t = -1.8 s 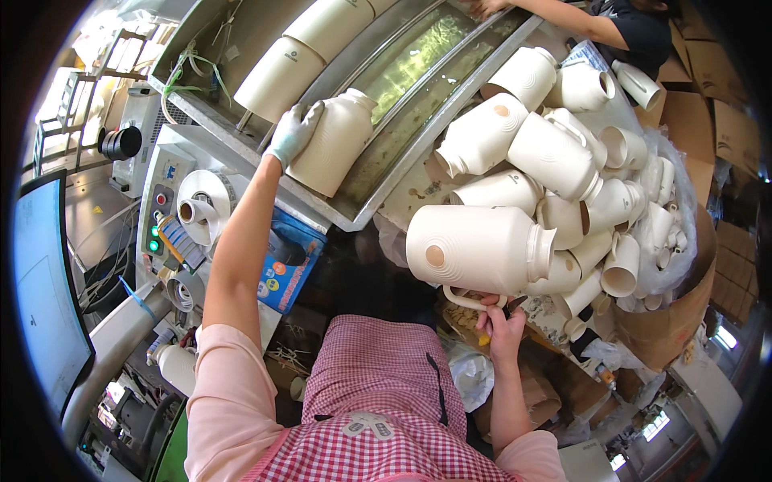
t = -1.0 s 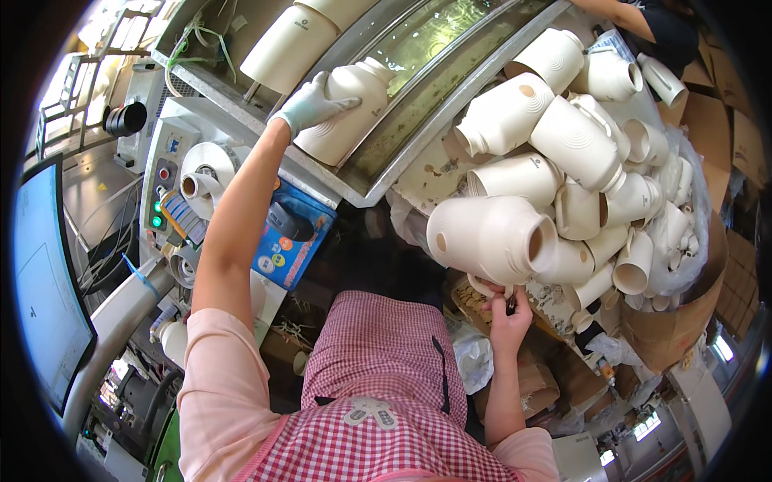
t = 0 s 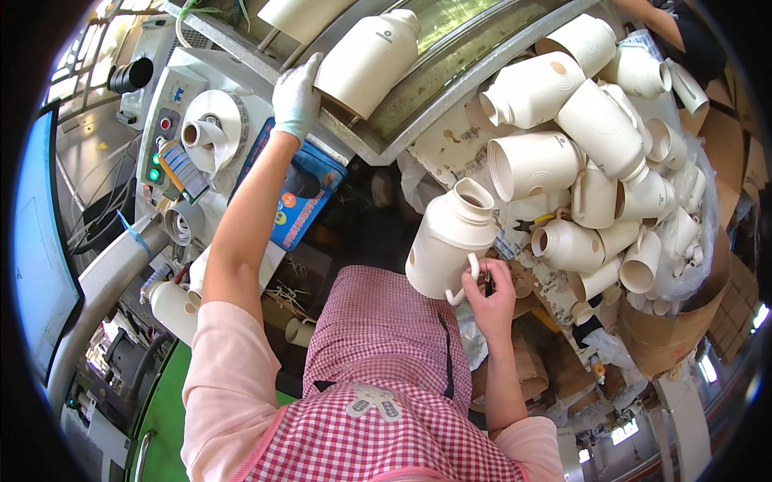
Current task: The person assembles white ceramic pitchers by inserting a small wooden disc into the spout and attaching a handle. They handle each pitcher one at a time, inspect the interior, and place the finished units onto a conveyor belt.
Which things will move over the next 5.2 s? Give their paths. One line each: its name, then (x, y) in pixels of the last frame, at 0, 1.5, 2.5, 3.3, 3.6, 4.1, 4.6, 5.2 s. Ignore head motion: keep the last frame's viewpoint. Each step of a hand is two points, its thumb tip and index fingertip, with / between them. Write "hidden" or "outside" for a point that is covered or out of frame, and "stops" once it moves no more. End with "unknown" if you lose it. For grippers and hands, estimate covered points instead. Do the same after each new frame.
white pitcher with handle: (367, 63) (361, 62) (361, 62) (351, 55) (281, 38) (202, 103) (202, 135) (216, 135)
white pitcher with handle: (450, 241) outside (417, 35) stops
yellow-handled trimming knife: (489, 284) (482, 223) (459, 238) (504, 242) (520, 200) stops
left hand: (309, 83)/(321, 55) outside (341, 52)/(379, 19) (282, 68)/(300, 30) (241, 102)/(244, 90) (243, 181)/(236, 160) (216, 204)/(225, 180) (233, 204)/(236, 182)
right hand: (467, 275)/(475, 271) (477, 190)/(460, 200) (450, 212)/(441, 217) (512, 232)/(514, 229) (514, 222)/(522, 213) (348, 74)/(349, 74) (334, 68)/(338, 68) (335, 74)/(336, 70)

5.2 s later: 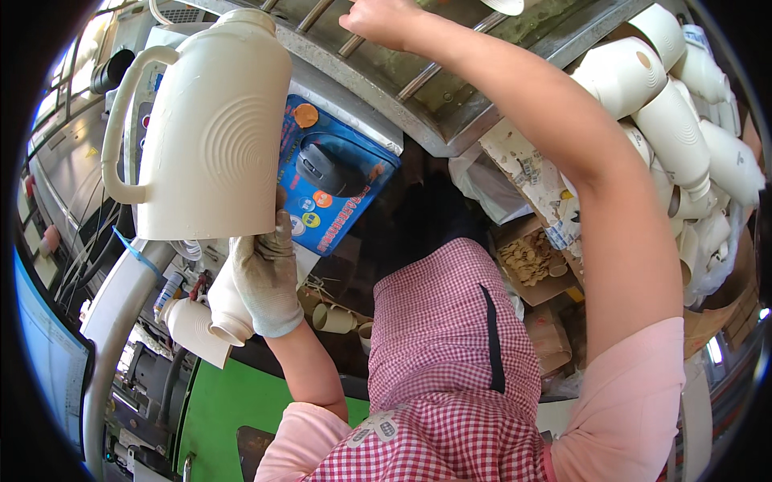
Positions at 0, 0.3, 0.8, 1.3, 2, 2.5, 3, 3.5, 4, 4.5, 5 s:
white pitcher with handle: (215, 130) (212, 133) (210, 154) (223, 167) (234, 86) (250, 36) (394, 20) (508, 57) (539, 35) (606, 138) (606, 138)
small folded paper strip: hidden hidden hidden hidden (414, 52) (444, 85) (438, 87) (432, 89) (426, 92) (458, 82) (417, 73)
left hand: (252, 222)/(252, 191) (243, 218)/(248, 195) (247, 234)/(250, 206) (250, 247)/(253, 217) (236, 175)/(232, 159) (216, 122)/(215, 105) (317, 91)/(324, 79) (486, 43)/(469, 17) (545, 40)/(531, 28) (489, 82)/(493, 57) (390, 75)/(385, 54)
right hand: (368, 35)/(370, 30) (364, 30)/(364, 23) (383, 45)/(385, 43) (371, 36)/(375, 30) (424, 65)/(408, 56) (466, 96)/(454, 80) (454, 101)/(453, 84) (460, 96)/(462, 82) (448, 103)/(438, 93) (456, 104)/(445, 91) (443, 70)/(439, 43)

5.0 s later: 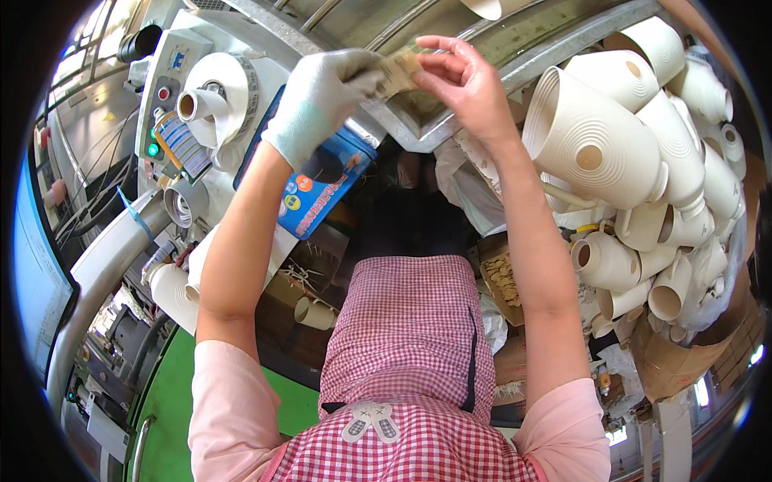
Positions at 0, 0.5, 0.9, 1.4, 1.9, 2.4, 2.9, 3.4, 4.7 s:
small folded paper strip: (398, 70) (340, 45) (340, 56) (329, 54) (317, 51) (303, 48) (324, 50) (328, 57) hidden
left hand: (372, 70)/(372, 52) (333, 38)/(337, 36) (329, 46)/(330, 50) (316, 40)/(320, 37) (313, 34)/(322, 30) (290, 40)/(306, 29) (311, 47)/(322, 37) (312, 45)/(322, 41) (317, 31)/(322, 22)
right hand: (421, 68)/(422, 44) (365, 39)/(367, 45) (366, 30)/(366, 44) (361, 24)/(358, 35) (357, 16)/(349, 23) (360, 10)/(349, 14) (362, 17)/(356, 23) (358, 17)/(357, 28) (348, 37)/(359, 50)

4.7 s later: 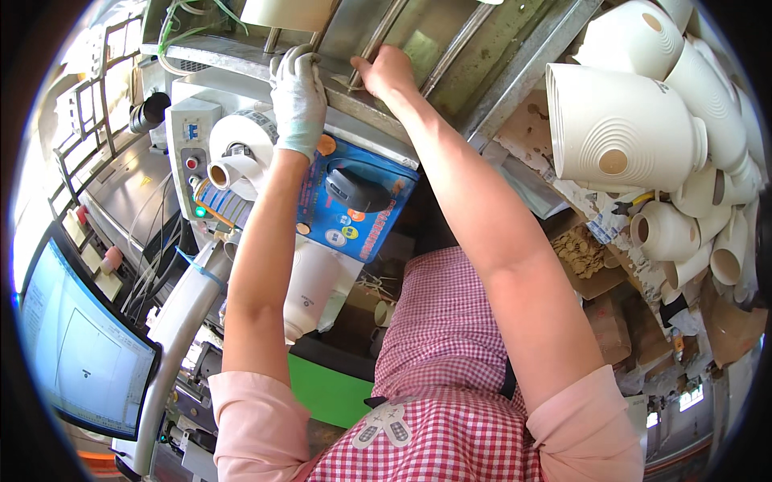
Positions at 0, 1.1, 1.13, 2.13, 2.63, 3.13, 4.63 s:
left hand: (315, 66)/(316, 56) (323, 65)/(319, 52) (323, 65)/(320, 53) (328, 64)/(326, 51) stops
right hand: (350, 59)/(366, 67) (364, 68)/(371, 68) (365, 68)/(373, 68) (371, 62)/(381, 57) (369, 64)/(383, 52) (367, 69)/(383, 52) (368, 70)/(378, 59)

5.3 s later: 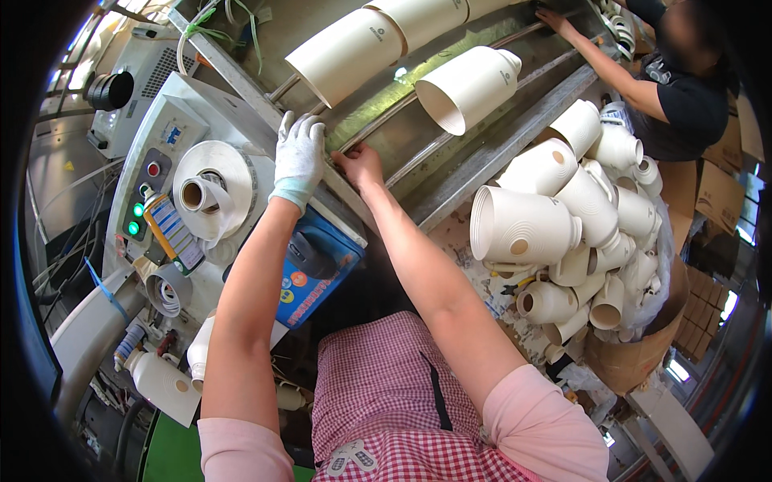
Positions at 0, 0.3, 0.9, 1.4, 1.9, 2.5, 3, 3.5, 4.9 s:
white pitcher with handle: (200, 348) (200, 348) (200, 348) (200, 348) (200, 348) (200, 348) (200, 348) (200, 348) (394, 338)
right hand: (331, 154)/(339, 148) (330, 154)/(338, 148) (332, 154)/(339, 148) (332, 154)/(340, 148) (331, 152)/(339, 146) (427, 280)/(418, 272) (424, 362)/(428, 333) (396, 360)/(401, 348) (419, 352)/(398, 341)

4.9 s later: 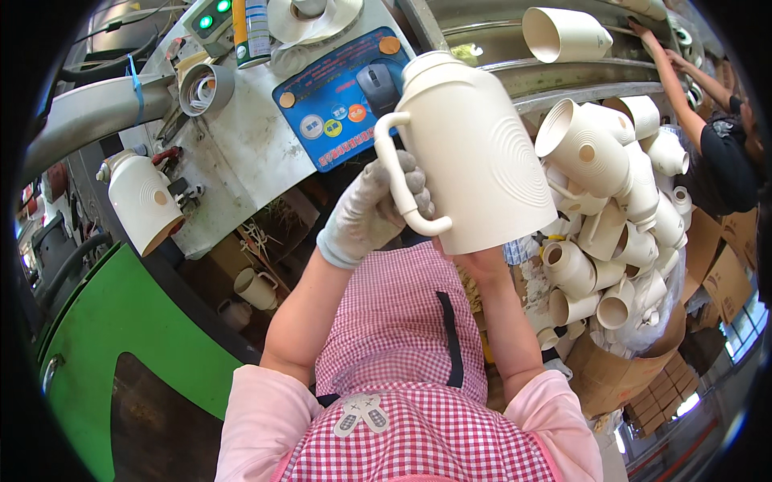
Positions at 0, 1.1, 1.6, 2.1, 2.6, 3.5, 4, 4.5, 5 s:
white pitcher with handle: (583, 147) (583, 147) (583, 147) (583, 147) (616, 137) (549, 47) (523, 41) (523, 37) hidden
white pitcher with handle: (473, 154) (512, 41) (528, 37) (588, 35) (588, 35) (588, 35) (588, 35) (588, 35) hidden
left hand: (370, 163)/(404, 158) (365, 194)/(382, 192) (360, 197)/(375, 195) (356, 305)/(344, 296) (366, 277)/(364, 270) (381, 265)/(381, 260) (383, 268)/(384, 263) (366, 312)/(347, 306) (338, 343)/(332, 347)
right hand: (469, 217)/(448, 199) (500, 66)/(545, 69) (510, 62)/(559, 49) (549, 196)/(555, 183) (619, 190)/(611, 181) (527, 79)/(525, 74) (514, 80)/(515, 82) (465, 261)/(483, 252) (421, 332)/(425, 342)

